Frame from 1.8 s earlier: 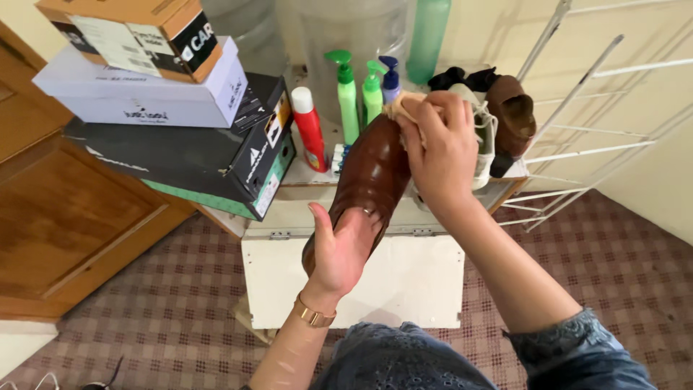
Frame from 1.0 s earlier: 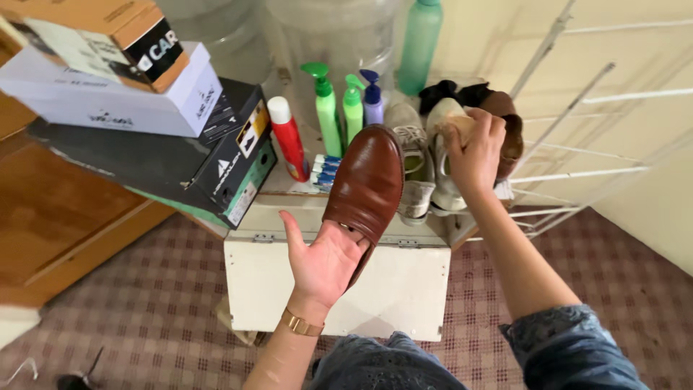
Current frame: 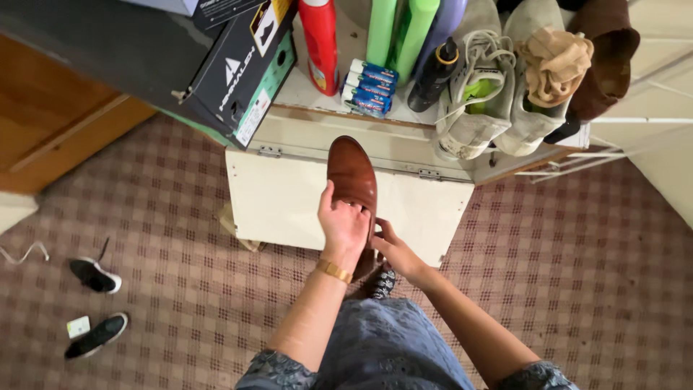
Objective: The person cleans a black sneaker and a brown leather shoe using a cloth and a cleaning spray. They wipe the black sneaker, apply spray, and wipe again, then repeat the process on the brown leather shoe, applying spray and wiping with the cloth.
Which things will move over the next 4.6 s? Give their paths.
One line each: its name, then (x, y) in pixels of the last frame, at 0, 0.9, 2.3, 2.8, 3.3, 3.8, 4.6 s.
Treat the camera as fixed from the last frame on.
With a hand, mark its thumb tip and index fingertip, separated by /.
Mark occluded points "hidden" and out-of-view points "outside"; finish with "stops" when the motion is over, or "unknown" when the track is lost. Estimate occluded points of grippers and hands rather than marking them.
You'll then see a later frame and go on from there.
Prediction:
brown leather loafer: (353, 197) (409, 153) hidden hidden hidden hidden (406, 143)
brown leather loafer: (602, 60) (602, 60) (602, 60) (646, 33) outside outside (240, 157)
black and silver spray can: (432, 76) (432, 76) (432, 76) (432, 76) (432, 76) (432, 76) (410, 68)
left hand: (330, 184)/(348, 179) (321, 206)/(339, 210) (436, 171)/(463, 174) (442, 148)/(470, 152) (560, 52)/(583, 7) (344, 39)/outside (174, 170)/(220, 127)
right hand: (371, 239)/(374, 222) (442, 164)/(430, 170) (574, 121)/(611, 102) (592, 76)/(607, 80) (506, 111)/(535, 88) (382, 165)/(395, 142) (397, 73)/(429, 44)

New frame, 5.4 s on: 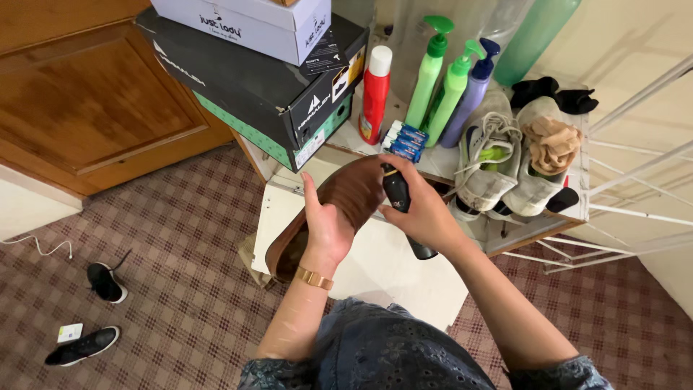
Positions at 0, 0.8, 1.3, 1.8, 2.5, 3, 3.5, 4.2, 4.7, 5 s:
brown leather loafer: (330, 214) (342, 224) (350, 223) (351, 217) (352, 205) (354, 202) (367, 208) stops
black and silver spray can: (407, 211) (417, 225) (427, 233) (441, 167) (442, 136) (459, 139) (449, 169) (459, 181) (455, 180) (451, 181)
left hand: (304, 173)/(357, 173) (316, 184)/(369, 186) (315, 182)/(378, 182) (313, 178)/(375, 173) (310, 169)/(368, 163) (313, 168)/(370, 154) (329, 176)/(384, 167) (323, 176)/(386, 164) (320, 180)/(382, 167) (322, 184)/(378, 174)
right hand: (384, 208)/(384, 158) (393, 215)/(392, 167) (402, 226)/(398, 176) (432, 163)/(455, 125) (436, 135)/(458, 111) (503, 119)/(478, 112) (501, 157)/(467, 129) (525, 175)/(477, 134) (511, 168)/(473, 135) (504, 166)/(477, 137)

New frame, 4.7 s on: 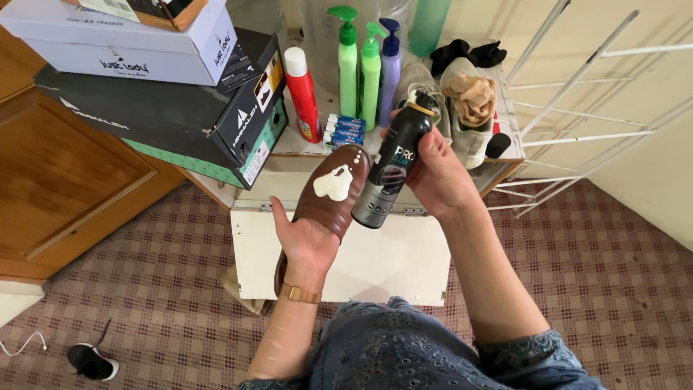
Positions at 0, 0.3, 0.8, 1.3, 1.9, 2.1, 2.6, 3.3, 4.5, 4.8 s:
black and silver spray can: (393, 161) (391, 163) (391, 164) (392, 164) (392, 165) (392, 167) (392, 169) (397, 168) (400, 164) (406, 147)
right hand: (435, 138)/(399, 116) (429, 137)/(403, 117) (426, 136)/(402, 118) (428, 136)/(403, 118) (430, 136)/(403, 121) (431, 137)/(402, 122) (430, 138)/(400, 126) (441, 136)/(398, 123) (445, 130)/(400, 118) (435, 121)/(416, 107)

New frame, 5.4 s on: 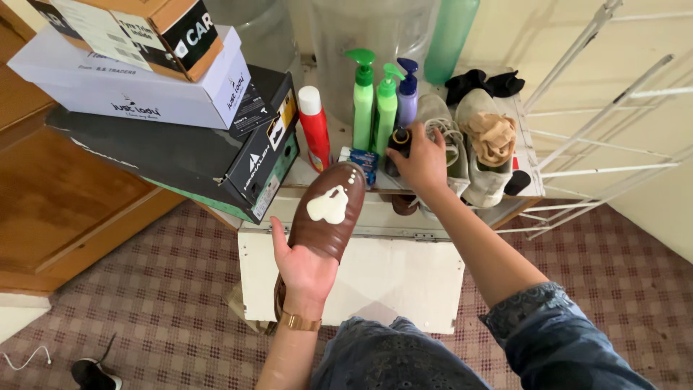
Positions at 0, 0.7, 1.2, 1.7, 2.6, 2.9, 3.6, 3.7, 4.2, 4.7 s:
brown leather loafer: (321, 230) (337, 229) (351, 222) (336, 242) (315, 264) (313, 264) (316, 254) (317, 255) (329, 248) (325, 250)
crumpled beige cloth: (492, 138) (488, 124) (494, 129) (394, 191) (363, 210) (350, 227) (328, 256) (350, 228) (290, 303) (307, 285)
left hand: (272, 215)/(320, 188) (294, 205)/(341, 188) (316, 190)/(367, 171) (309, 195)/(367, 177) (284, 224)/(351, 199) (281, 229)/(353, 205) (365, 274)/(358, 256) (365, 272)/(367, 244) (377, 256)/(378, 248) (367, 258)/(369, 246)
right hand: (389, 150)/(410, 130) (476, 144)/(470, 112) (486, 156)/(496, 114) (411, 215)/(393, 170) (395, 221)/(366, 189) (390, 227)/(358, 200) (374, 231)/(336, 221) (383, 218)/(348, 202) (341, 292)/(304, 290) (353, 258)/(314, 264)

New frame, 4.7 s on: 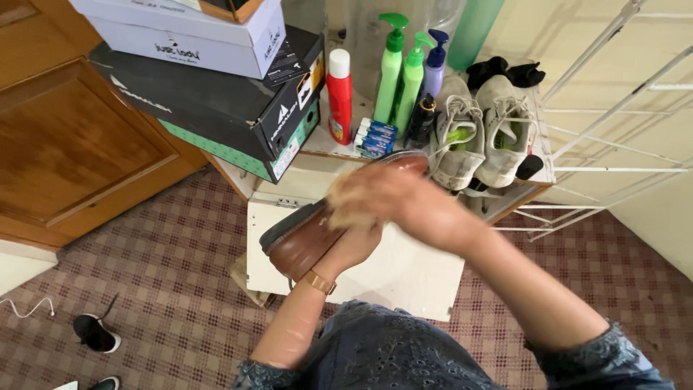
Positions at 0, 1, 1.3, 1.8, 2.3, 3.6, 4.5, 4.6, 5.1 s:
brown leather loafer: (342, 210) (343, 188) (335, 186) (350, 191) (336, 193) (333, 197) (346, 187) (360, 179) (339, 182)
crumpled beige cloth: (349, 200) (387, 134) (366, 162) (390, 103) (389, 119) (339, 178) (387, 153) (343, 190) (393, 144)
left hand: (383, 221)/(385, 210) (288, 177)/(342, 152) (299, 182)/(334, 157) (312, 174)/(357, 152) (323, 195)/(364, 169) (418, 229)/(409, 171) (432, 228)/(416, 156) (434, 225)/(418, 159) (420, 213)/(401, 152)
right hand: (379, 203)/(343, 204) (405, 168)/(381, 142) (388, 173)/(354, 163) (408, 138)/(383, 102) (410, 160)/(381, 114) (375, 176)/(329, 186) (410, 169)/(365, 165) (362, 215)/(327, 207) (417, 162)/(378, 166)

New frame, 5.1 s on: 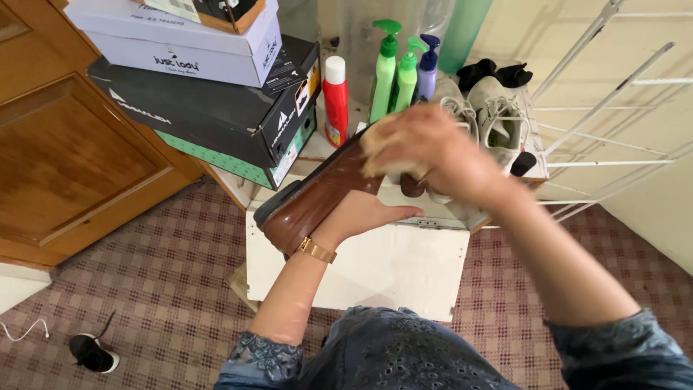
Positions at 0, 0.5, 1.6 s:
brown leather loafer: (336, 186) (358, 171) (351, 172)
crumpled beige cloth: (388, 146) (372, 139) (358, 135)
left hand: (417, 213)/(395, 155) (318, 159)/(378, 133) (298, 155)/(362, 136)
right hand: (411, 163)/(374, 168) (393, 175)/(364, 153) (386, 167)/(352, 144)

